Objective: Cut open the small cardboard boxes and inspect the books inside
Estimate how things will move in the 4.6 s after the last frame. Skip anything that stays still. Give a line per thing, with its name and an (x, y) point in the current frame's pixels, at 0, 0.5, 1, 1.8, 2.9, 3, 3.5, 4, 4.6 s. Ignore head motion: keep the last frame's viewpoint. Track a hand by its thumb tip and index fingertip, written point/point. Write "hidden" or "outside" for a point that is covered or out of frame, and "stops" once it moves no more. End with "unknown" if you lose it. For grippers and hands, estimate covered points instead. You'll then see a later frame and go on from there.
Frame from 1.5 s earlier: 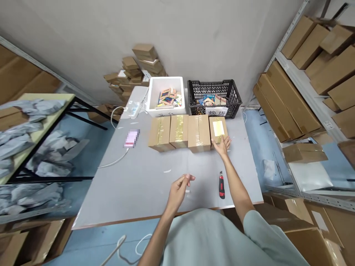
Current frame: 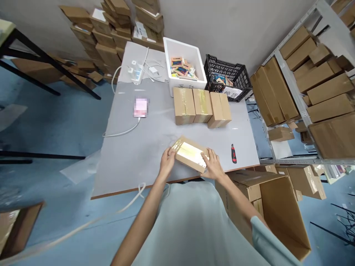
small taped cardboard box with labels: (190, 154) (198, 154) (199, 152) (197, 151) (193, 158) (193, 158) (190, 158) (196, 151) (196, 149)
left hand: (174, 150)/(172, 148) (189, 167)/(181, 157) (190, 160)/(185, 159) (189, 165)/(184, 160) (177, 169)/(175, 160) (178, 169)/(175, 160) unknown
right hand: (200, 174)/(200, 153) (209, 162)/(220, 148) unknown

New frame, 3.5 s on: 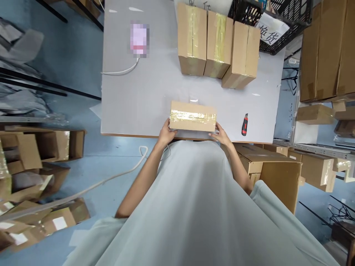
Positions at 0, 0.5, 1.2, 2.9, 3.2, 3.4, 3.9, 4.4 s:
small taped cardboard box with labels: (192, 117) (200, 112) (200, 109) (212, 107) (206, 109) (192, 110) (174, 108) (167, 111)
right hand: (207, 134)/(212, 121) (218, 119)/(215, 114) (217, 123)/(217, 118) unknown

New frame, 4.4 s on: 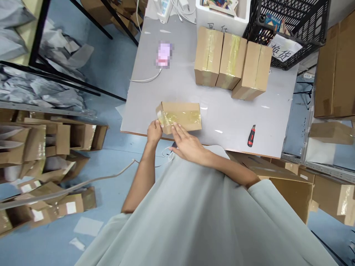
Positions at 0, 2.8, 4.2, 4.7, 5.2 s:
small taped cardboard box with labels: (179, 117) (210, 120) (206, 118) (208, 120) (211, 121)
red and black utility knife: (251, 136) (248, 124) (206, 121) (207, 121) (236, 125)
left hand: (159, 120)/(162, 122) (200, 122)/(195, 109) (199, 127)/(200, 115) (199, 126)/(199, 114) unknown
right hand: (167, 148)/(167, 125) (247, 123)/(247, 121) (204, 125)/(200, 119) (204, 122)/(199, 119) (230, 125)/(226, 124)

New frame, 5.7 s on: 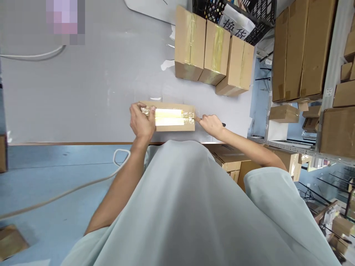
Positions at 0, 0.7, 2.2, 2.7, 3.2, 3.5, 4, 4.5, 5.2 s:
small taped cardboard box with labels: (168, 117) (163, 117) (157, 113) (157, 112) (158, 113) (158, 114) (158, 114) (157, 115) (154, 114)
red and black utility knife: (210, 122) (210, 126) (144, 122) (141, 123) (138, 127) (137, 129) (165, 137) (186, 134) (184, 123)
left hand: (153, 108)/(146, 107) (146, 105)/(140, 108) (138, 101)/(143, 99) (137, 100)/(143, 100) (138, 101)/(141, 101) (137, 99)/(139, 100) (149, 103)/(143, 84) (167, 112)/(163, 93) (171, 113)/(170, 97)
right hand: (205, 121)/(197, 118) (204, 123)/(202, 120) (137, 122)/(142, 113) (134, 122)/(140, 113) unknown

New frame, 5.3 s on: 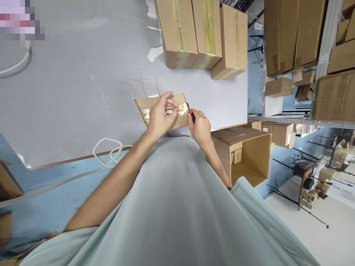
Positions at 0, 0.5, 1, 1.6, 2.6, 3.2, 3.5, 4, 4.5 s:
small taped cardboard box with labels: (164, 113) (164, 114) (165, 114) (168, 113) (154, 114) (152, 113) (153, 111) (153, 110) (156, 109)
red and black utility knife: (192, 116) (191, 112) (193, 124) (206, 121) (191, 115) (159, 115) (149, 113) stops
left hand: (179, 109)/(175, 93) (182, 112)/(180, 98) (182, 111)/(178, 97) (165, 111)/(156, 95) (119, 121)/(120, 113) (123, 124)/(120, 113) (133, 123)/(131, 112) (132, 123)/(130, 110) (131, 122)/(128, 109)
right hand: (190, 114)/(188, 112) (190, 114)/(189, 115) (193, 125)/(192, 126) (203, 113)/(201, 114) (180, 107)/(185, 112) (154, 116)/(156, 112) (138, 118)/(141, 115) (135, 117)/(138, 113) (136, 112)/(138, 114)

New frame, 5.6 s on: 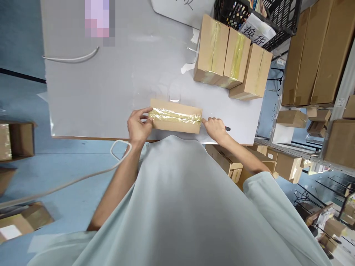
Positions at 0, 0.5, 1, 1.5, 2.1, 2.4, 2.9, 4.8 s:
small taped cardboard box with labels: (176, 117) (176, 117) (176, 117) (156, 114) (175, 114) (172, 115) (172, 114) (176, 117)
red and black utility knife: (215, 125) (206, 124) (218, 130) (192, 128) (203, 116) (186, 120) (164, 123) (161, 135)
left hand: (151, 118)/(152, 109) (153, 119)/(153, 109) (151, 119)/(152, 109) (121, 113)/(125, 102) (146, 104)/(140, 91) (148, 101)/(147, 88) (151, 105)/(155, 96) (155, 105)/(153, 99)
right hand: (209, 124)/(204, 122) (198, 123)/(195, 122) (212, 126)/(208, 126) (184, 119)/(189, 124) (194, 114)/(199, 118) (179, 122)/(184, 116) (157, 124)/(164, 115) (162, 141)/(164, 135)

